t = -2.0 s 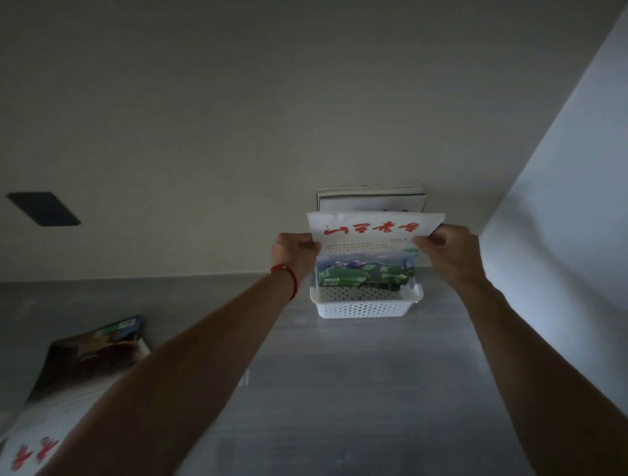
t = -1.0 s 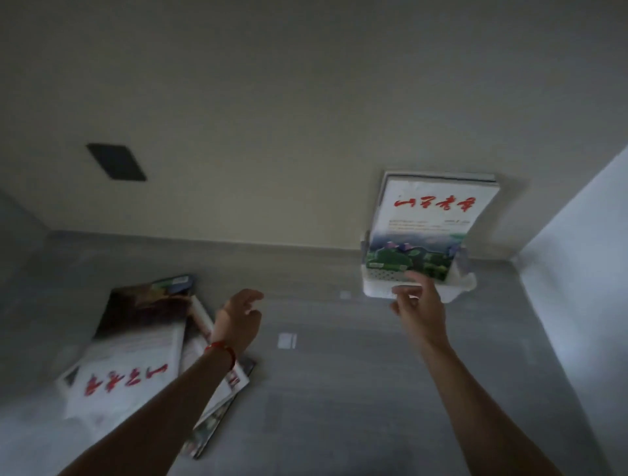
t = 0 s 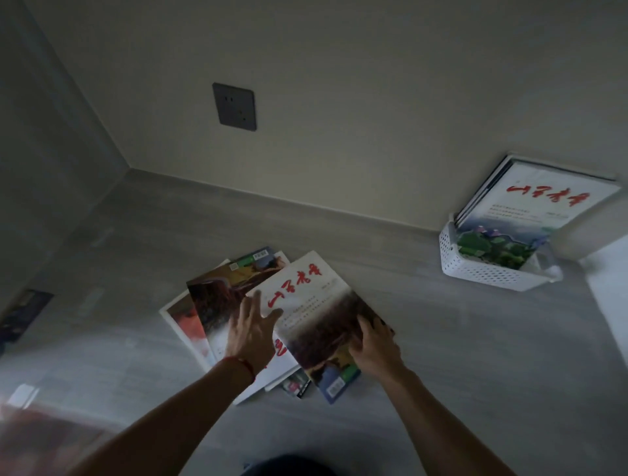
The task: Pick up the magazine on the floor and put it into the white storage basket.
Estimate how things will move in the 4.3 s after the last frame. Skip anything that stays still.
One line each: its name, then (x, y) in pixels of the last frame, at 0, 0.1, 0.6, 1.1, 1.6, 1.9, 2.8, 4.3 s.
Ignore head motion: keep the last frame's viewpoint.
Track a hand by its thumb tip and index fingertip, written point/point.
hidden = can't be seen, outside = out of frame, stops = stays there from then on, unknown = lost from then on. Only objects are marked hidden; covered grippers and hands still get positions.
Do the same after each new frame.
white magazine with brown landscape cover: (318, 320) (319, 320) (345, 323) (479, 286) (586, 199) (556, 219) (548, 230) (548, 230)
white magazine with brown landscape cover: (231, 309) (231, 309) (231, 309) (231, 309) (231, 309) (231, 309) (231, 309) (390, 284)
left hand: (261, 333)/(280, 306) (278, 343)/(275, 308) (318, 312)/(323, 295) (442, 273)/(446, 261) (510, 191)/(510, 196) (494, 205)/(499, 209) (391, 284)/(403, 267) (378, 255)/(379, 249)
right hand: (351, 343)/(360, 315) (354, 355)/(361, 326) (390, 367)/(381, 354) (518, 306)/(512, 298) (627, 211)/(618, 210) (584, 229)/(578, 226) (520, 276)/(516, 270) (454, 289)/(479, 273)

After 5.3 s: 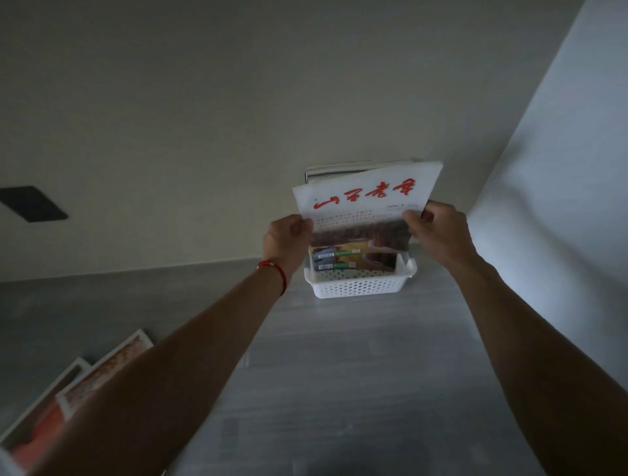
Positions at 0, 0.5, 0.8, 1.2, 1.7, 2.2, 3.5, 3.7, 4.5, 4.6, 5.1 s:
white magazine with brown landscape cover: (361, 218) (359, 229) (360, 226) (346, 245) (346, 245) (346, 245) (346, 245) (346, 245) hidden hidden hidden
magazine with pink and orange cover: (106, 371) (106, 371) (106, 371) (106, 371) (117, 415) (116, 409) (359, 217) (356, 230) (345, 240) stops
magazine with blue and red sunset cover: (41, 427) (41, 427) (41, 427) (41, 427) (41, 427) (41, 427) (41, 427) (41, 427) (41, 427) (41, 427) (63, 446)
left hand: (309, 224)/(310, 236) (321, 228)/(320, 225) (322, 238)/(322, 227) (242, 331)/(249, 304) (115, 454)/(111, 400) (109, 401)/(93, 350) (313, 215)/(318, 213) (313, 229)/(315, 229) (241, 329)/(251, 306) (204, 376)/(217, 349) (109, 439)/(137, 400)
right hand: (407, 210)/(409, 211) (395, 227)/(395, 224) (395, 243)/(397, 220) (350, 286)/(346, 282) (159, 425)/(172, 398) (163, 389)/(158, 385) (405, 211)/(407, 206) (398, 225)/(398, 223) (366, 294)/(362, 278) (339, 320)/(334, 308) (152, 440)/(147, 432)

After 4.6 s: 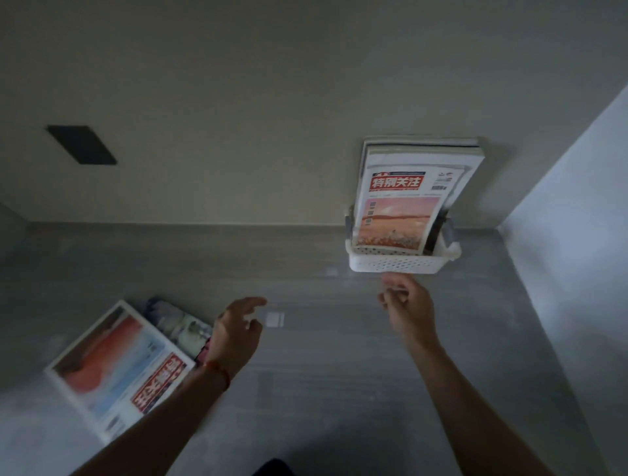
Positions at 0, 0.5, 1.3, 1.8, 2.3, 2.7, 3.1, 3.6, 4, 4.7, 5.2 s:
magazine with blue and red sunset cover: (120, 370) (124, 371) (202, 326) (370, 257) (429, 196) (417, 214) (418, 205) (391, 223) stops
magazine with woman in blue and pink title: (184, 331) (184, 331) (184, 331) (184, 331) (184, 331) (184, 331) (184, 331) (184, 331) (131, 368) (233, 321) (404, 205)
left hand: (252, 326)/(265, 304) (157, 372)/(182, 341) (184, 281)/(190, 275) (320, 236)/(326, 226) (375, 187)/(383, 189) (374, 196)/(373, 188) (367, 227)/(362, 200) (224, 359)/(237, 340) (198, 357)/(221, 324) (231, 273)/(239, 267) (342, 187)/(349, 184)
right hand: (386, 290)/(381, 279) (201, 377)/(195, 371) (250, 346)/(251, 329) (429, 255)/(426, 251) (466, 196)/(465, 193) (446, 212)/(443, 210) (433, 220)/(439, 204) (326, 320)/(323, 320) (245, 378)/(237, 364) (298, 344)/(305, 329) (453, 206)/(455, 212)

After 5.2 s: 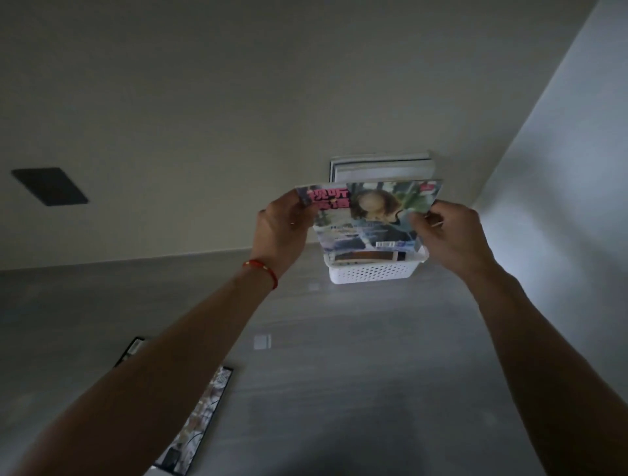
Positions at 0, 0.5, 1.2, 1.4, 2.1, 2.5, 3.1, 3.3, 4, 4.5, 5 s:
magazine with woman in blue and pink title: (366, 217) (378, 224) (371, 222) (371, 222) (371, 222) (371, 222) (371, 222) (371, 222) hidden hidden hidden
black-bordered illustrated magazine: (191, 417) (191, 417) (191, 417) (191, 417) (169, 405) (261, 335) (366, 217) (373, 214) (364, 229) (359, 231) (360, 237)
white perforated storage basket: (374, 271) (374, 271) (374, 271) (374, 271) (374, 271) (374, 271) (374, 271) (374, 271) (374, 271) (370, 275) (370, 284)
left hand: (310, 207)/(316, 203) (335, 207)/(338, 224) (301, 276)/(311, 252) (235, 344)/(252, 319) (193, 367)/(197, 353) (216, 314)/(206, 310) (315, 217)/(319, 222) (333, 211)/(335, 215) (343, 236)/(334, 234) (351, 237)/(338, 226) (348, 244)/(342, 233)
right hand: (410, 214)/(413, 219) (407, 220)/(407, 225) (393, 257)/(386, 248) (351, 296)/(351, 304) (235, 406)/(224, 411) (270, 389)/(277, 367) (412, 225)/(414, 231) (417, 214)/(416, 218) (404, 237)/(404, 229) (388, 236)/(403, 215) (393, 245)/(412, 230)

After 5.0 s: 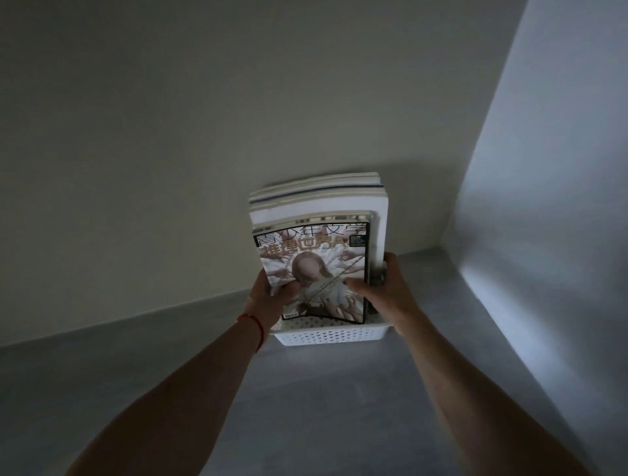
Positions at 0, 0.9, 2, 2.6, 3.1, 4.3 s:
black-bordered illustrated magazine: (315, 273) outside outside outside outside outside
white perforated storage basket: (330, 334) outside outside outside outside outside
left hand: (295, 287)/(285, 275) (401, 421)/(394, 383) outside/(568, 419) (517, 420)/(527, 427) (523, 408)/(520, 408) outside/(553, 405)
right hand: (346, 284)/(371, 259) outside outside outside outside outside

